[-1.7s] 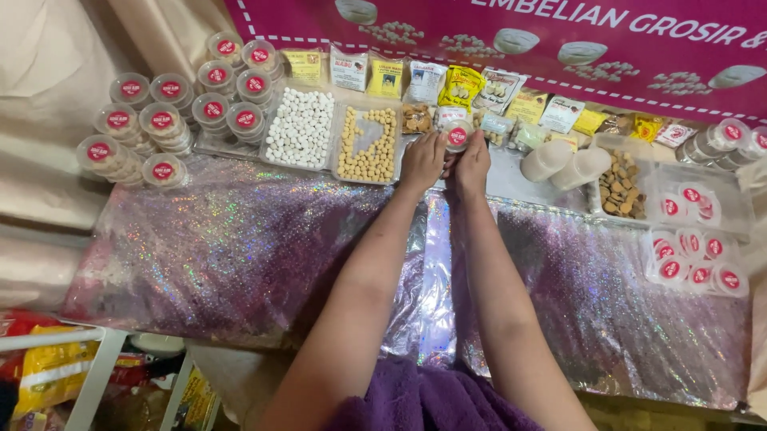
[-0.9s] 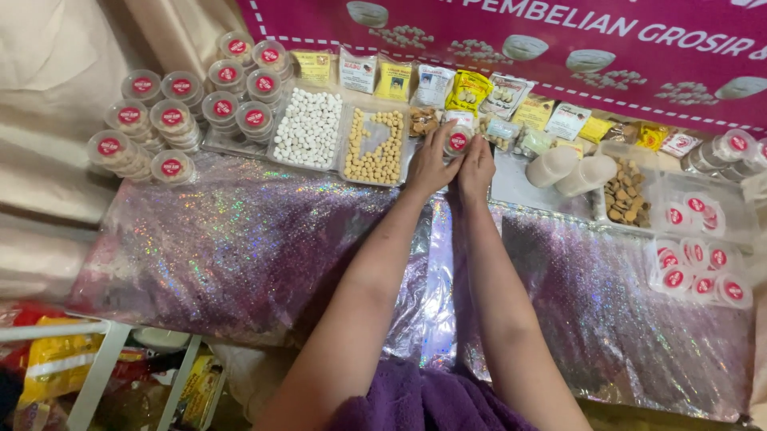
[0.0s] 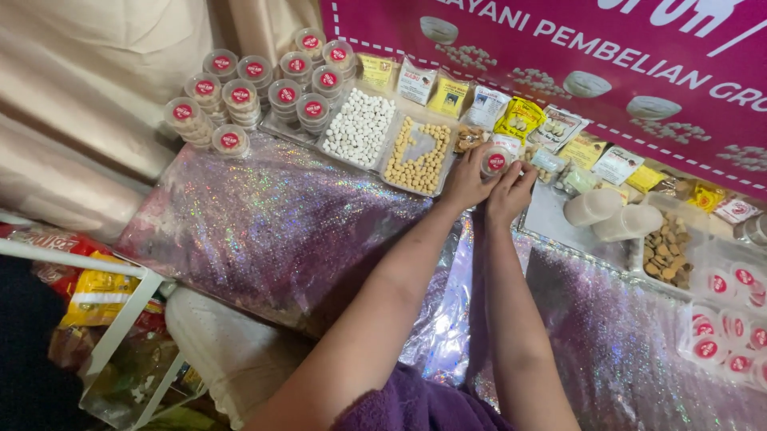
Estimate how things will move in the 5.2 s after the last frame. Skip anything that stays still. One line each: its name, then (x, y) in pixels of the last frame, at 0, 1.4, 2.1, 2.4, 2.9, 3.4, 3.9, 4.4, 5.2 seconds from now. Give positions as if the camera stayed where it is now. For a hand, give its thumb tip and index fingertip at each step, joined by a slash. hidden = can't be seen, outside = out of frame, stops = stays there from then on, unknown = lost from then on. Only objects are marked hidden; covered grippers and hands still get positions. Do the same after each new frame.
clear lidded cup with red label: (495, 162) (281, 63) (226, 132) stops
left hand: (503, 178)/(493, 143) (304, 74)/(274, 41) (235, 145)/(222, 115) (231, 148)/(229, 123) (243, 109)/(229, 78) (452, 134)/(465, 110) (485, 200)/(501, 183) (479, 216)/(503, 173) (486, 224)/(496, 179)
right hand: (520, 161)/(519, 162) (515, 167)/(513, 170) (509, 166)/(507, 170) (509, 166)/(507, 171) (508, 165)/(507, 170) (511, 166)/(510, 171) (520, 175)/(514, 176) (509, 169)/(505, 171) (513, 166)/(508, 168)

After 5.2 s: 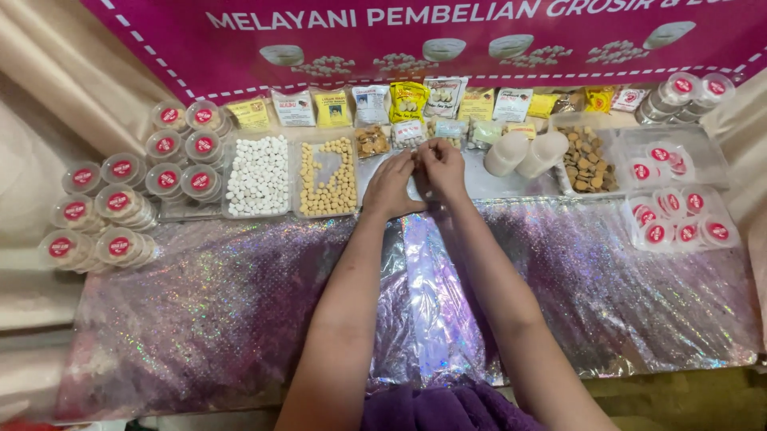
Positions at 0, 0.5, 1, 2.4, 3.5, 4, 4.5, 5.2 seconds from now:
small clear plastic cup without lid: hidden (562, 129) (559, 135) (430, 153) (421, 158) stops
left hand: (425, 210)/(416, 165) (434, 213)/(421, 168) (434, 214)/(421, 168) (434, 209)/(415, 160) (350, 193)/(345, 161) (348, 191)/(345, 171) (348, 172)/(343, 165) (416, 150)/(410, 148)
right hand: (425, 146)/(422, 149) (545, 136)/(564, 110) (549, 144)/(565, 117) (417, 156)/(439, 128) (410, 164)/(435, 140) stops

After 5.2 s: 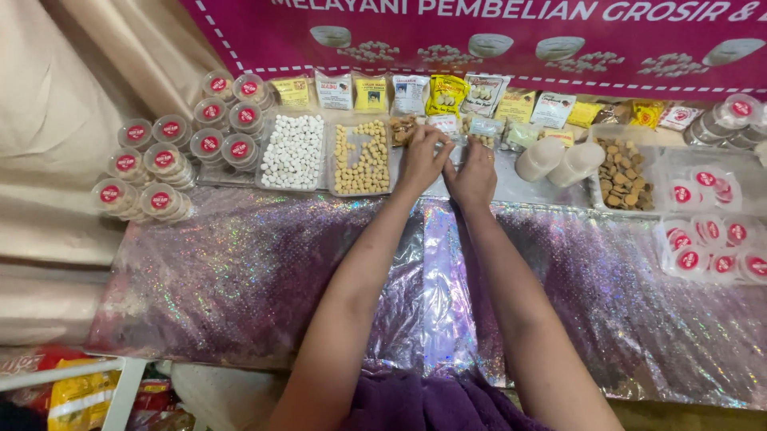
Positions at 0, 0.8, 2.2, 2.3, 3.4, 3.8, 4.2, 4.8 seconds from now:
left hand: (453, 145)/(447, 142) (450, 151)/(450, 146) (449, 145)/(449, 138) (448, 145)/(446, 135) (454, 156)/(444, 138) (376, 146)/(381, 133) (380, 156)/(377, 147) (382, 150)/(375, 145)

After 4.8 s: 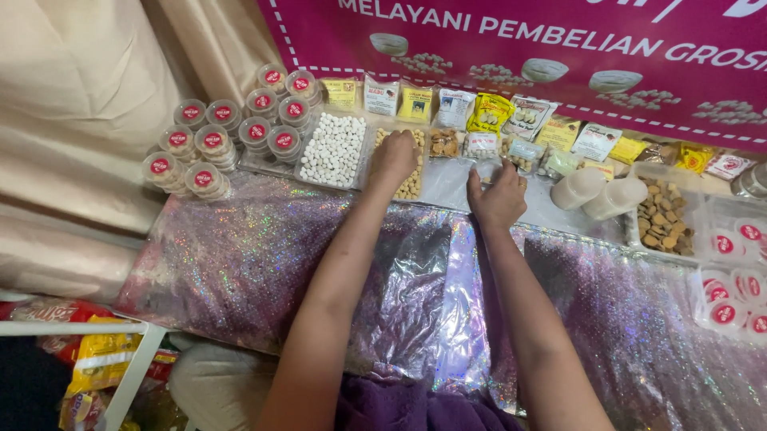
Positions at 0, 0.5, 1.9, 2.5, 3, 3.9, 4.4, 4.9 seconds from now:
left hand: (417, 159)/(411, 153) (494, 164)/(487, 160) (489, 174)/(485, 173) (489, 172)/(485, 171) (488, 171)/(485, 170) (435, 159)/(436, 153) (421, 169)/(422, 156) (416, 167)/(420, 159)

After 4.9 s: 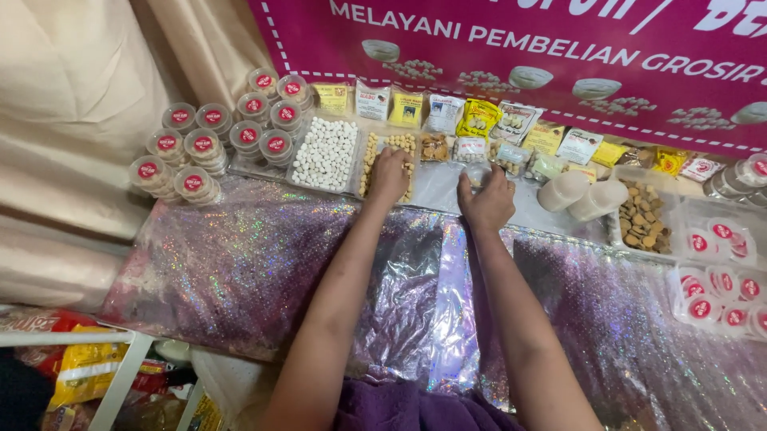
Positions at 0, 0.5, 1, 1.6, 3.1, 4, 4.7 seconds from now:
left hand: (405, 172)/(409, 164) (454, 151)/(456, 143) (475, 174)/(476, 168) (469, 165)/(467, 166) (471, 167)/(464, 146) (409, 157)/(415, 146) (410, 155)/(407, 150)

